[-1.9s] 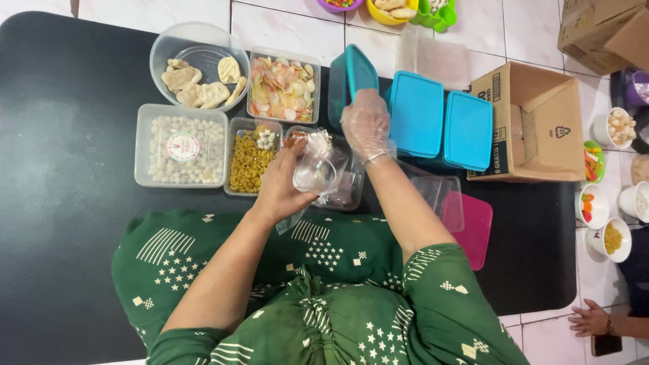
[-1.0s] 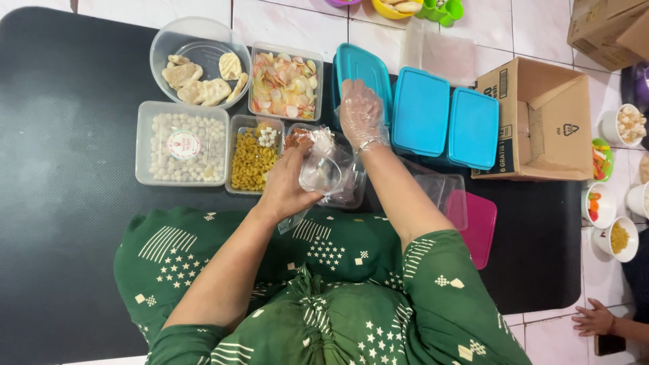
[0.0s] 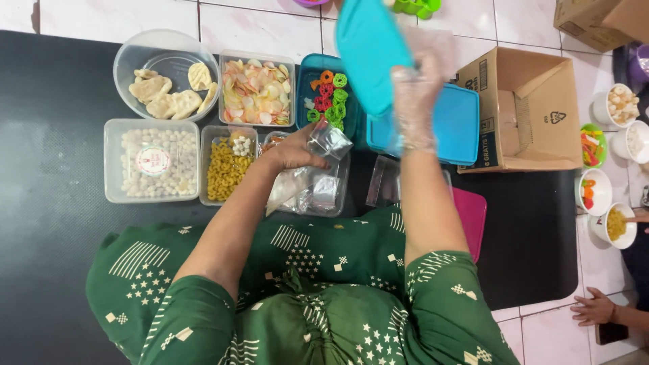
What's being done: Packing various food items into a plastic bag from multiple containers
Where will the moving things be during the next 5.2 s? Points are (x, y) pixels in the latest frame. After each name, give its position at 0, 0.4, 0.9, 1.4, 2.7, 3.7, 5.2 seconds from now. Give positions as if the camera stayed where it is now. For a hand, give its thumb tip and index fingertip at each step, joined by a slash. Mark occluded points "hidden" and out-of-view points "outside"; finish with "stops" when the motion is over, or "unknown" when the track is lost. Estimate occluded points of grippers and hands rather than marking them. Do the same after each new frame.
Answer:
clear plastic cone bag: (324, 144) (295, 152) (282, 154) (282, 158) (271, 153) stops
rounded teal lid: (373, 53) (442, 92) (433, 98) stops
green ring cracker: hidden hidden hidden hidden (314, 102) (328, 101) (326, 90)
left hand: (327, 168)/(324, 124) (310, 185)/(293, 128) (286, 176)/(261, 133) (284, 180)/(262, 132) (276, 175)/(249, 126) (279, 180)/(254, 128) (276, 176)/(249, 128)
right hand: (399, 72)/(408, 71) (415, 124)/(425, 121) (378, 103)/(377, 104) (332, 96)/(337, 93) (316, 98)/(316, 87) (335, 99)/(333, 92) (332, 91)/(334, 87)

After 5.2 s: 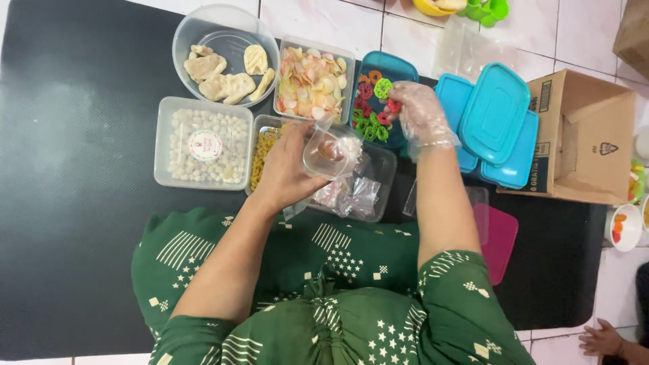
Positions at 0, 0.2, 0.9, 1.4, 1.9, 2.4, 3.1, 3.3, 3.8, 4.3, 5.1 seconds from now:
clear plastic cone bag: (330, 152) (329, 151) (334, 156) (278, 138) (272, 136) (286, 139) (355, 182) (351, 194) (288, 201) (295, 204) (275, 208)
rounded teal lid: (495, 113) (495, 113) (495, 113) (495, 113) (495, 113) (495, 113) (495, 113) (495, 113) (494, 106) (510, 102) (381, 86)
green ring cracker: (382, 89) (375, 112) hidden hidden (294, 178) (321, 182) (356, 188) hidden hidden hidden hidden
left hand: (333, 178)/(313, 125) (333, 177)/(313, 123) (333, 184)/(319, 127) (313, 160)/(263, 99) (303, 162)/(260, 102) (315, 164)/(271, 106) (351, 202)/(347, 152) (348, 219)/(340, 164) (310, 220)/(275, 176) (319, 222)/(281, 184) (301, 224)/(263, 187)
right hand: (389, 91)/(391, 87) (382, 114)/(383, 112) (385, 106)/(385, 101) (392, 94)/(387, 99) (368, 87)/(378, 89) (373, 100)/(374, 94) (377, 194)/(375, 173) (417, 179)/(420, 164) (473, 148)/(478, 137) (488, 142)/(493, 139) (371, 127)/(370, 127)

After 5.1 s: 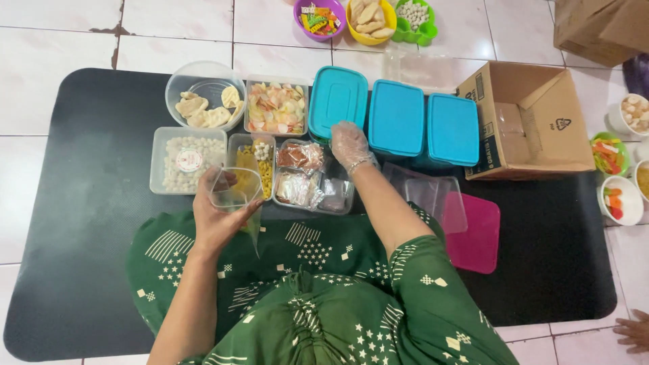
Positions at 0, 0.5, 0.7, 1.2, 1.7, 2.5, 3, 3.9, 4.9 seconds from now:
clear plastic cone bag: (236, 191) (244, 190) (242, 189) (243, 191) (255, 190) (281, 190) (322, 229) (253, 157) (248, 121)
left hand: (260, 202)/(225, 175) (267, 203)/(233, 174) (266, 203)/(230, 173) (267, 205)/(232, 174) (277, 206)/(242, 171) (295, 214)/(266, 170) (327, 237)/(308, 202) (266, 163)/(228, 135) (252, 123)/(222, 102)
right hand: (338, 138)/(337, 137) (336, 141)/(334, 141) (339, 144)/(339, 143) (335, 147)/(335, 145) (313, 139)/(312, 128) (362, 144)/(360, 137) (394, 156)/(393, 153) (349, 166)/(347, 163) (290, 123)/(291, 128)

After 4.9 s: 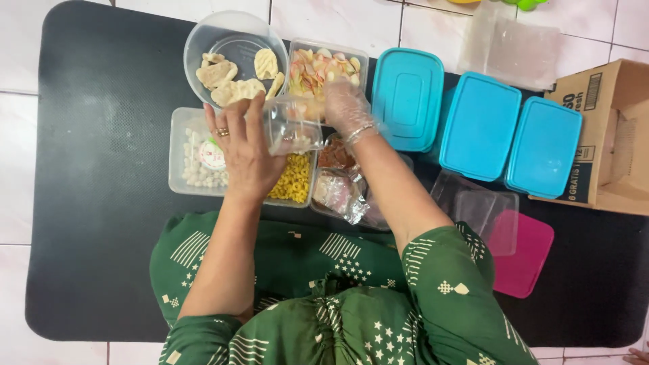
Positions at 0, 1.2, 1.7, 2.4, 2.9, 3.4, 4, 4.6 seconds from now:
clear plastic cone bag: (292, 127) (304, 148) (304, 150) (296, 150) (306, 152) (302, 151) (301, 150) (294, 149)
left hand: (298, 131)/(259, 96) (322, 162)/(278, 114) (322, 168)/(280, 118) (316, 166)/(269, 114) (319, 172)/(283, 121) (316, 173)/(278, 123) (316, 170)/(278, 122) (319, 169)/(271, 117)
right hand: (332, 101)/(331, 107) (347, 54)/(336, 52) (338, 62)/(329, 53) (300, 113)/(324, 76) (345, 71)/(335, 71) (331, 82)/(331, 84) (319, 85)/(320, 72) (295, 113)/(324, 91)

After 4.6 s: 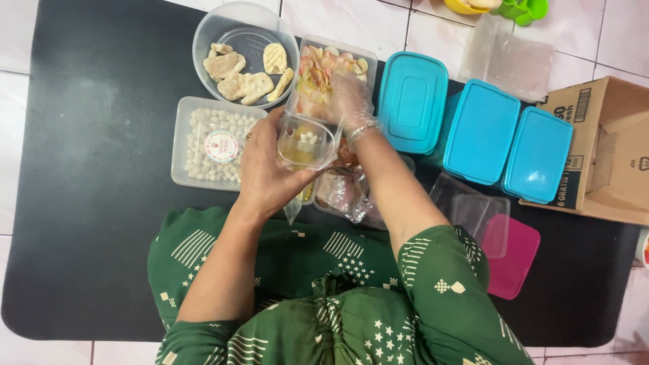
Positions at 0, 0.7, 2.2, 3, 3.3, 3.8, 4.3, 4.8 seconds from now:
clear plastic cone bag: (306, 143) (312, 146) (313, 145) (311, 143) (307, 142) (313, 151) (305, 177) (297, 182)
pale pastel cracker chips: hidden (355, 71) (311, 122) hidden hidden hidden hidden hidden
left hand: (331, 164)/(285, 111) (331, 166)/(288, 117) (332, 167)/(295, 112) (327, 167)/(289, 112) (317, 154)/(275, 109) (322, 171)/(290, 115) (339, 229)/(302, 116) (340, 209)/(285, 133)
right hand: (302, 110)/(330, 90) (357, 84)/(349, 62) (313, 121)/(308, 127) (332, 97)/(331, 98) (345, 75)/(339, 78) (354, 126)/(347, 111) (394, 190)/(389, 182) (391, 203)/(386, 195)

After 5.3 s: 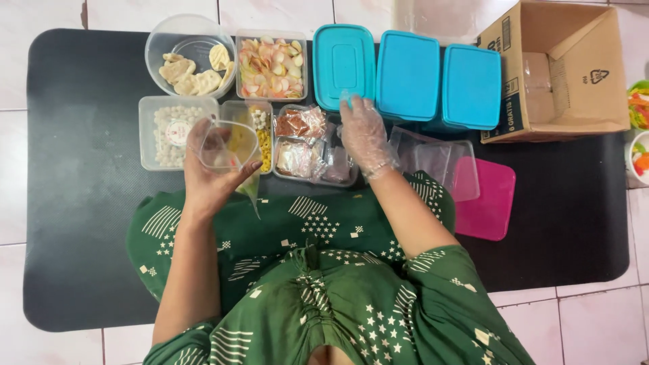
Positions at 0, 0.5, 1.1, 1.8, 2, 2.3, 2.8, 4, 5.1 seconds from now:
clear plastic cone bag: (228, 148) (238, 155) (238, 161) (232, 164) (242, 162) (292, 181) (315, 209) (194, 142) (137, 145)
rectangular blue lid: (409, 75) (409, 74) (410, 59) (341, 78) stops
green ring cracker: (248, 187) (256, 193) (258, 200) (255, 202) (265, 197) hidden hidden (196, 151) (131, 142)
red ring cracker: (232, 162) (242, 164) (244, 170) (238, 171) (247, 167) (255, 158) (274, 134) (175, 145) hidden
left hand: (265, 168)/(210, 119) (268, 172)/(219, 126) (272, 177)/(231, 136) (264, 183)/(218, 138) (274, 182)/(227, 135) (312, 191)/(271, 132) (316, 226)/(298, 191) (220, 138)/(145, 117) (164, 134)/(90, 133)
right hand: (346, 119)/(343, 103) (389, 127)/(399, 103) (407, 105)/(412, 98) (343, 101)/(346, 109) (341, 104)/(345, 110) (345, 113)/(346, 115) (407, 80)/(408, 70) (355, 79)/(353, 71) (221, 74)/(213, 71)

